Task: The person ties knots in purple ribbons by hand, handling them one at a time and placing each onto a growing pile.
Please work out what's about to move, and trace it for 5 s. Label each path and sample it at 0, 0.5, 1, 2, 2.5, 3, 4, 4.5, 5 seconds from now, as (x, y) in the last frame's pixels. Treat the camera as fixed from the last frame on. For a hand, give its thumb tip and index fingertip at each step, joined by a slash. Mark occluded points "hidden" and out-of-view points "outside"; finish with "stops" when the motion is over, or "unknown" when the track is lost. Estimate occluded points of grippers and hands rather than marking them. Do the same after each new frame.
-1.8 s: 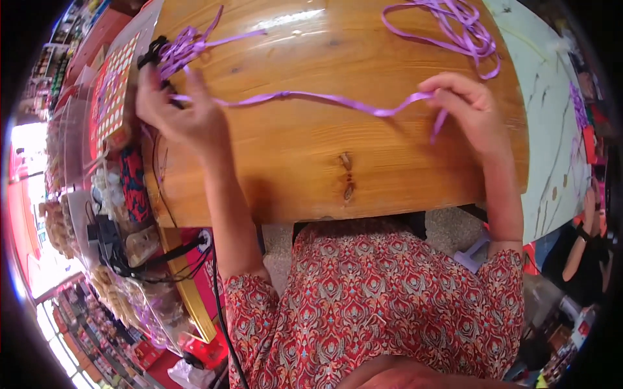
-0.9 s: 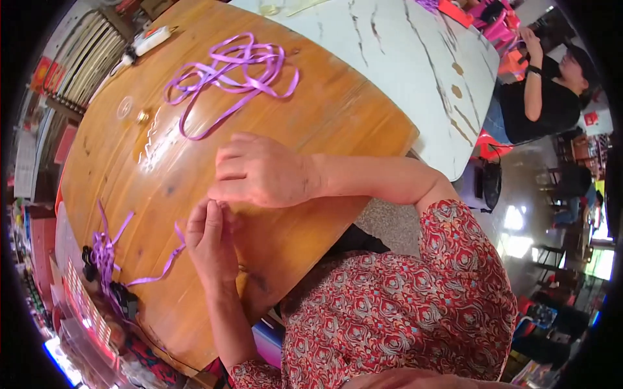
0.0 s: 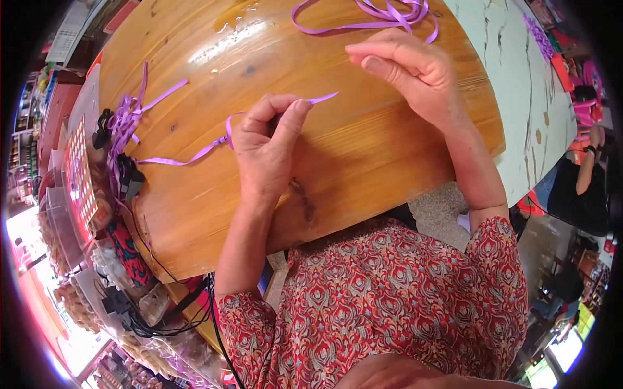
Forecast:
left hand: (303, 105)/(305, 105) (317, 108)/(314, 109) (307, 101)/(305, 96) (310, 107)/(308, 101) (312, 107)/(316, 105) (304, 104)/(302, 102) (300, 110)/(297, 101) (306, 117)/(303, 103) (305, 116)/(301, 104)
right hand: (365, 67)/(352, 54) (339, 111)/(332, 102) (348, 102)/(331, 101) (325, 105)/(313, 89) (335, 107)/(313, 95) (327, 96)/(315, 75) (317, 91)/(312, 86) (321, 101)/(313, 94) (324, 88)/(320, 88)

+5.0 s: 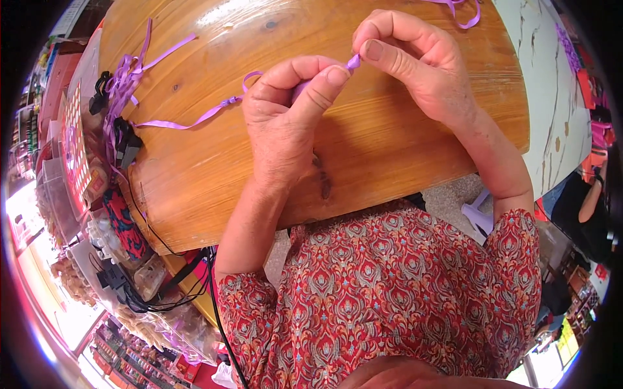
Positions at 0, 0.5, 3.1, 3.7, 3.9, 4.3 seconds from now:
purple ribbon: (245, 89) (244, 87) (286, 87) (292, 83) (251, 76) (263, 105)
left hand: (338, 79)/(334, 65) (339, 74)/(337, 70) (180, 175)/(177, 171) (150, 201)/(150, 196) (134, 195)/(133, 186) (110, 188)/(118, 180)
right hand: (367, 51)/(360, 50) (370, 75)/(360, 50) (493, 20)/(489, 13) (554, 29)/(546, 19) (544, 16)/(535, 4) (531, 4)/outside

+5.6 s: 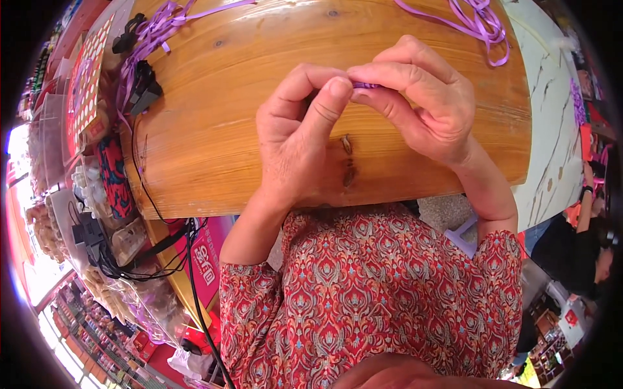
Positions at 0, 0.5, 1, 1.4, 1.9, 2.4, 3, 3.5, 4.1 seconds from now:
purple ribbon: (363, 86) (375, 96) (367, 87) (363, 85) (370, 84) (370, 89) (378, 109) (374, 103) (357, 71)
left hand: (340, 82)/(344, 83) (354, 95)/(355, 97) (348, 88)/(344, 78) (349, 89)/(343, 75) (358, 94)/(352, 81) (364, 101)/(359, 88) (369, 117)/(366, 107) (368, 116)/(366, 107) (339, 90)/(325, 55)
right hand: (363, 95)/(359, 72) (370, 108)/(372, 82) (386, 78)/(364, 46) (387, 85)/(380, 62) (380, 96)/(379, 76) (380, 103)/(381, 81) (383, 126)/(384, 98) (381, 130)/(376, 96) (389, 80)/(382, 60)

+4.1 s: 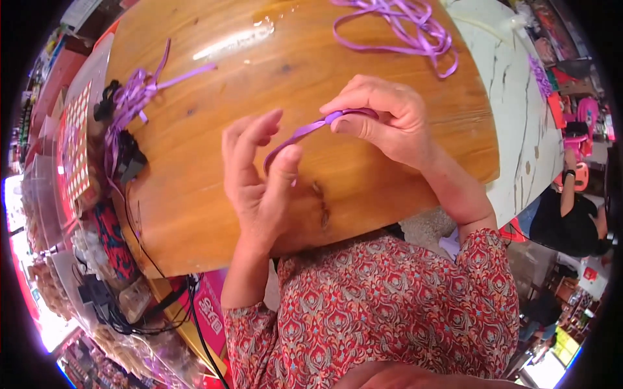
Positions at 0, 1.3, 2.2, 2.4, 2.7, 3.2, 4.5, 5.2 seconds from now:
purple ribbon: hidden hidden (139, 86) (142, 87) (113, 90) (181, 111) (212, 118) (196, 122)
left hand: (298, 148)/(280, 119) (275, 108)/(276, 105) (294, 115)/(291, 112) (292, 117)/(292, 110) (283, 114)/(283, 112) (215, 109)/(224, 94) (272, 128)/(281, 122) (254, 115)/(257, 110)
right hand: (339, 129)/(330, 113) (167, 93)/(165, 81) (154, 84)/(158, 74) (159, 83)/(160, 76) (113, 56)/(115, 55) (212, 102)/(208, 96) (293, 123)/(285, 113) (353, 66)/(346, 37)

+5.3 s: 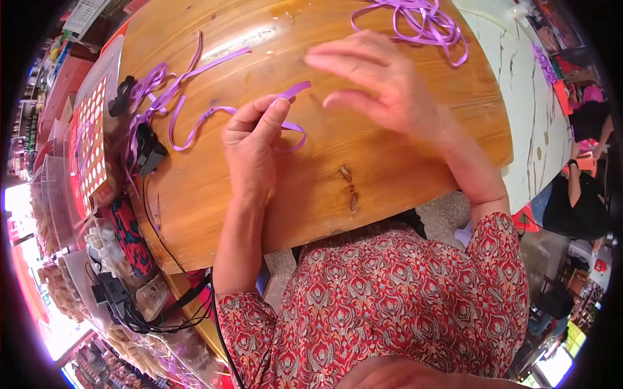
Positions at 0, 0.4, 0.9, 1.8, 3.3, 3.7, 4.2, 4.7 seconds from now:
purple ribbon: (224, 109) (227, 111) (223, 112) (221, 112) (236, 118) (240, 116) (249, 117) (247, 120)
left hand: (283, 103)/(285, 99) (293, 107)/(294, 102) (314, 107)/(317, 97) (299, 105)/(301, 103) (318, 112)/(314, 103) (316, 112)/(317, 105) (323, 121)/(322, 115) (320, 112)/(314, 109)
right hand: (339, 82)/(324, 52) (334, 95)/(320, 86) (341, 99)/(324, 91) (339, 96)/(325, 88) (330, 106)/(316, 97) (330, 111)/(317, 99) (346, 115)/(336, 104) (342, 112)/(341, 103)

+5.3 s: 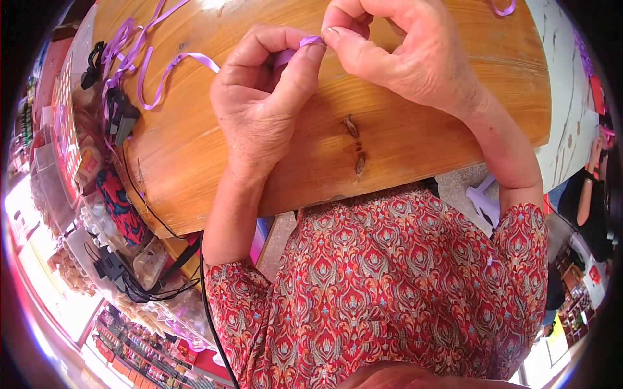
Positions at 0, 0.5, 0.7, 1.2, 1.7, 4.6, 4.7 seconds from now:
purple ribbon: (206, 61) (209, 62) (212, 59) (208, 60) (206, 59) (194, 44) (193, 47)
left hand: (317, 51)/(307, 39) (319, 53)/(310, 39) (318, 51)/(311, 37) (313, 59)/(306, 44) (310, 60)/(306, 46) (269, 38)/(268, 32) (271, 39)/(271, 34)
right hand: (350, 47)/(347, 36) (352, 35)/(332, 11) (350, 37)/(344, 25) (353, 46)/(338, 36) (345, 57)/(337, 48) unknown

